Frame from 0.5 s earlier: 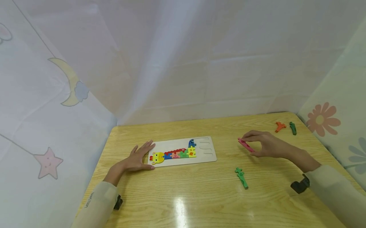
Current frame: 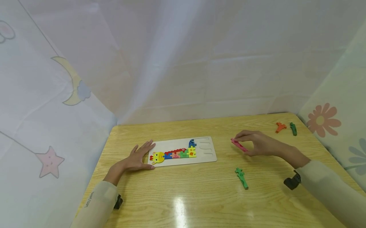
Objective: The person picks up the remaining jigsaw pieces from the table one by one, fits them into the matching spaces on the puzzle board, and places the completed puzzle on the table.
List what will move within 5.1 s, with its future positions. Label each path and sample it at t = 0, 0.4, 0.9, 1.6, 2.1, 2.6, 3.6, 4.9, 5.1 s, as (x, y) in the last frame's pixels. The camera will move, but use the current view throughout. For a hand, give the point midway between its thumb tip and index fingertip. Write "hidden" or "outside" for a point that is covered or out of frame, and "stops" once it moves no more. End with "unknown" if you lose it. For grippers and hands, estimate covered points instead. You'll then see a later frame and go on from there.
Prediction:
pink jigsaw piece: (239, 146) (233, 145) (226, 146) (217, 148) (214, 150) (210, 151) (205, 155) stops
right hand: (244, 149) (237, 149) (230, 149) (222, 151) (218, 153) (215, 154) (209, 158) stops

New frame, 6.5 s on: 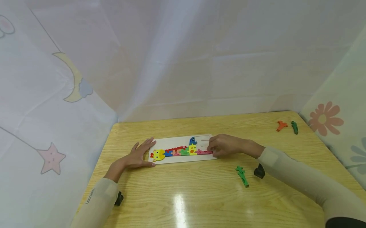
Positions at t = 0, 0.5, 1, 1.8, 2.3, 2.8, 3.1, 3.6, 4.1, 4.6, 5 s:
right hand: (214, 154) (219, 150) (225, 149) (235, 154) (237, 161) (240, 169) (242, 173) stops

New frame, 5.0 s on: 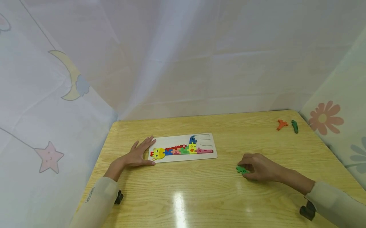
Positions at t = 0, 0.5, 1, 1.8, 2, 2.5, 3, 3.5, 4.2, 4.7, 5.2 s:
light green jigsaw piece: (244, 171) (243, 169) (241, 162) (231, 149) (228, 147) (222, 143) (216, 141) (210, 142) (205, 143) (202, 143) (201, 144)
right hand: (244, 172) (244, 171) (242, 163) (232, 151) (229, 149) (223, 144) (217, 143) (211, 144) (205, 145) (203, 146) unknown

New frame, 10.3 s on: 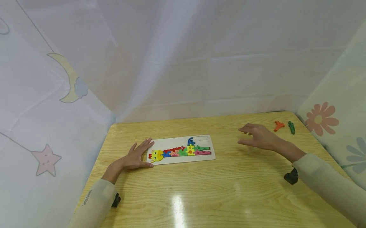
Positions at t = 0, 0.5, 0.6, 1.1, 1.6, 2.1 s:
right hand: (243, 137) (251, 136) (253, 136) (261, 135) (269, 133) (276, 130)

